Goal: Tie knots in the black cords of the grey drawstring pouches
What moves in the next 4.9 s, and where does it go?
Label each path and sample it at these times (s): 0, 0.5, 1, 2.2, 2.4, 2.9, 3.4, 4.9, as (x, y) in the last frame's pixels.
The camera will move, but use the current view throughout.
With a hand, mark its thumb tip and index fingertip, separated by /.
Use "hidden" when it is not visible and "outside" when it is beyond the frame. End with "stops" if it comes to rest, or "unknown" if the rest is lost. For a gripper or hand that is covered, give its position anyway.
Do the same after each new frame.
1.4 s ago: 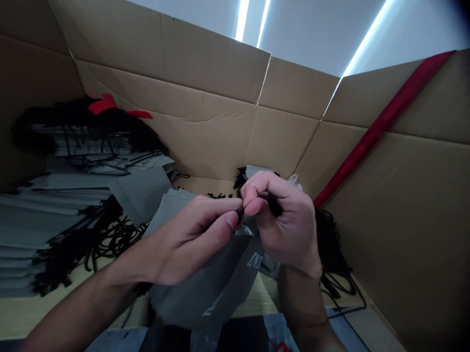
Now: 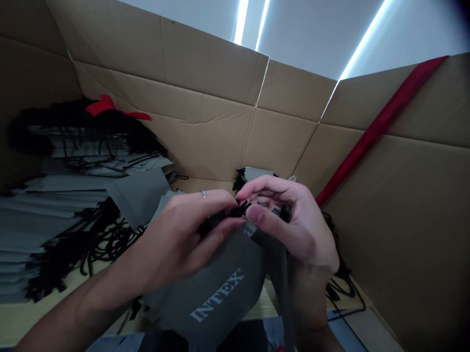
grey INTEX drawstring pouch: (209, 286) (214, 278) (213, 279) (229, 313) (222, 299) (221, 282) (220, 288) (221, 293)
grey INTEX drawstring pouch: (279, 279) (259, 278) (275, 282) (280, 300) (286, 291) (275, 280) (270, 285) (278, 280)
left hand: (243, 219)/(237, 228) (230, 214)/(231, 231) (239, 212)/(226, 236) (238, 247)/(223, 276) (235, 222)/(216, 253) (235, 213)/(228, 234) (240, 218)/(226, 242) (237, 215)/(229, 238)
right hand: (228, 231)/(237, 201) (224, 219)/(241, 208) (228, 225)/(242, 193) (264, 242)/(249, 234) (243, 246)/(247, 195) (234, 221)/(245, 191) (227, 242)/(244, 214) (238, 217)/(252, 202)

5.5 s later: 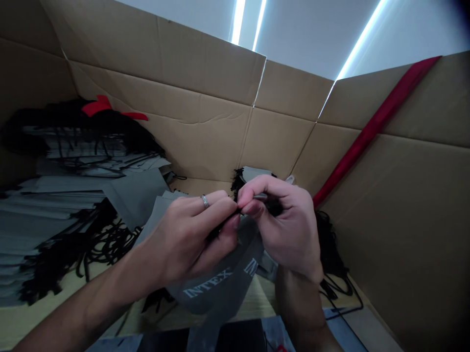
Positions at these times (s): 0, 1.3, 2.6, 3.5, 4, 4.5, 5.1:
grey INTEX drawstring pouch: (207, 284) (212, 275) (209, 284) (215, 308) (219, 327) (214, 294) (212, 300)
grey INTEX drawstring pouch: (246, 274) (252, 280) (256, 278) (272, 292) (288, 304) (283, 286) (272, 290)
left hand: (230, 216)/(229, 233) (232, 214)/(229, 223) (236, 209)/(210, 234) (240, 231)/(240, 255) (242, 254)/(235, 281) (234, 206)/(216, 236) (244, 224)/(233, 244)
right hand: (234, 201)/(239, 213) (221, 211)/(237, 210) (243, 190)/(239, 181) (242, 268)/(241, 227) (267, 240)/(247, 237) (239, 222)/(243, 194) (237, 251)/(237, 219)

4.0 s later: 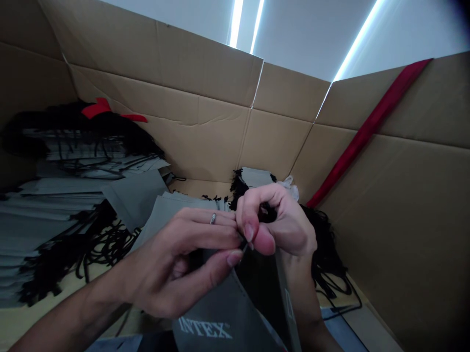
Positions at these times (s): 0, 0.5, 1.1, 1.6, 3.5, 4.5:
grey INTEX drawstring pouch: (217, 321) hidden (209, 293) (226, 299) (172, 316) hidden
grey INTEX drawstring pouch: (283, 298) (279, 282) (268, 285) (287, 286) (257, 296) (248, 241)
left hand: (239, 252)/(232, 278) (232, 206)/(214, 235) (242, 223)/(231, 243) (238, 229)/(237, 252) (243, 221)/(243, 240) (227, 218)/(221, 243)
right hand: (261, 236)/(244, 236) (236, 221)/(241, 194) (234, 248)/(234, 218) (263, 223)/(243, 224) (296, 220)/(222, 165) (227, 217)/(234, 218)

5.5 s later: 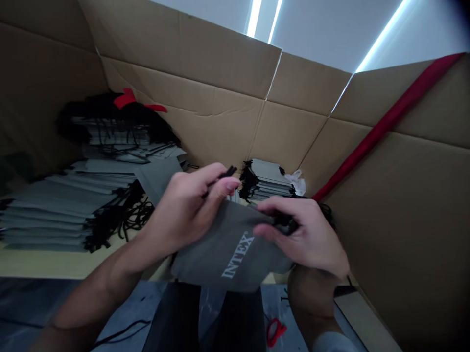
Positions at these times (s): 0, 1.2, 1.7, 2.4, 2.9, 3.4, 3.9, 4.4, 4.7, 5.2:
grey INTEX drawstring pouch: (231, 249) (292, 240) (282, 226) stops
grey INTEX drawstring pouch: hidden (259, 216) (262, 207) (266, 192) stops
stack of grey pouches with black cords: (176, 258) (209, 210) stops
left hand: (228, 179)/(223, 197) (223, 212)/(217, 204) (219, 214)/(213, 207) (224, 207)/(217, 206) (222, 208)/(216, 203) (221, 202)/(215, 203) (219, 204)/(214, 198) (222, 205)/(215, 205) (218, 211)/(213, 202) (225, 208)/(217, 205)
right hand: (253, 234)/(255, 222) (258, 210)/(263, 213) (237, 205)/(239, 209) (229, 212)/(231, 212) (224, 209)/(229, 211) (221, 204)/(218, 213) (222, 209)/(226, 210) (230, 213)/(217, 208) (231, 213)/(216, 204) (229, 209)/(230, 205)

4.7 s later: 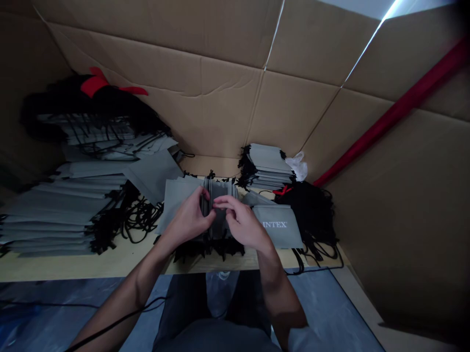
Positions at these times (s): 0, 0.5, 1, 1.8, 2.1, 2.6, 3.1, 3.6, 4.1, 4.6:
left hand: (215, 209)/(209, 200) (223, 204)/(214, 201) (220, 205)/(213, 194) (226, 207)/(217, 200) (224, 205)/(217, 192) (227, 208)/(220, 201) (224, 207)/(217, 200) (227, 208)/(220, 204) (219, 210)/(217, 184) (226, 206)/(219, 200)
right hand: (228, 211)/(213, 202) (227, 204)/(228, 200) (233, 199)/(235, 197) (239, 215)/(218, 204) (236, 209)/(229, 201) (231, 202)/(226, 193) (235, 196)/(237, 197) (234, 209)/(226, 196) (234, 203)/(237, 199) (232, 209)/(223, 203)

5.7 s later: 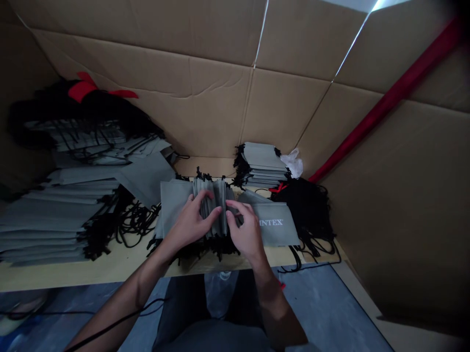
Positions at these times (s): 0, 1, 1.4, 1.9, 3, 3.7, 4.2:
left hand: (219, 207)/(213, 200) (216, 205)/(209, 199) (214, 206)/(208, 197) (216, 203)/(212, 197) (188, 194)/(183, 180) (186, 190)/(180, 177) (126, 189)/(117, 185)
right hand: (229, 211)/(224, 202) (222, 212)/(224, 205) (224, 209)/(227, 208) (223, 201)/(224, 199) (217, 194)/(223, 180) (214, 205)/(213, 192) (257, 204)/(259, 200)

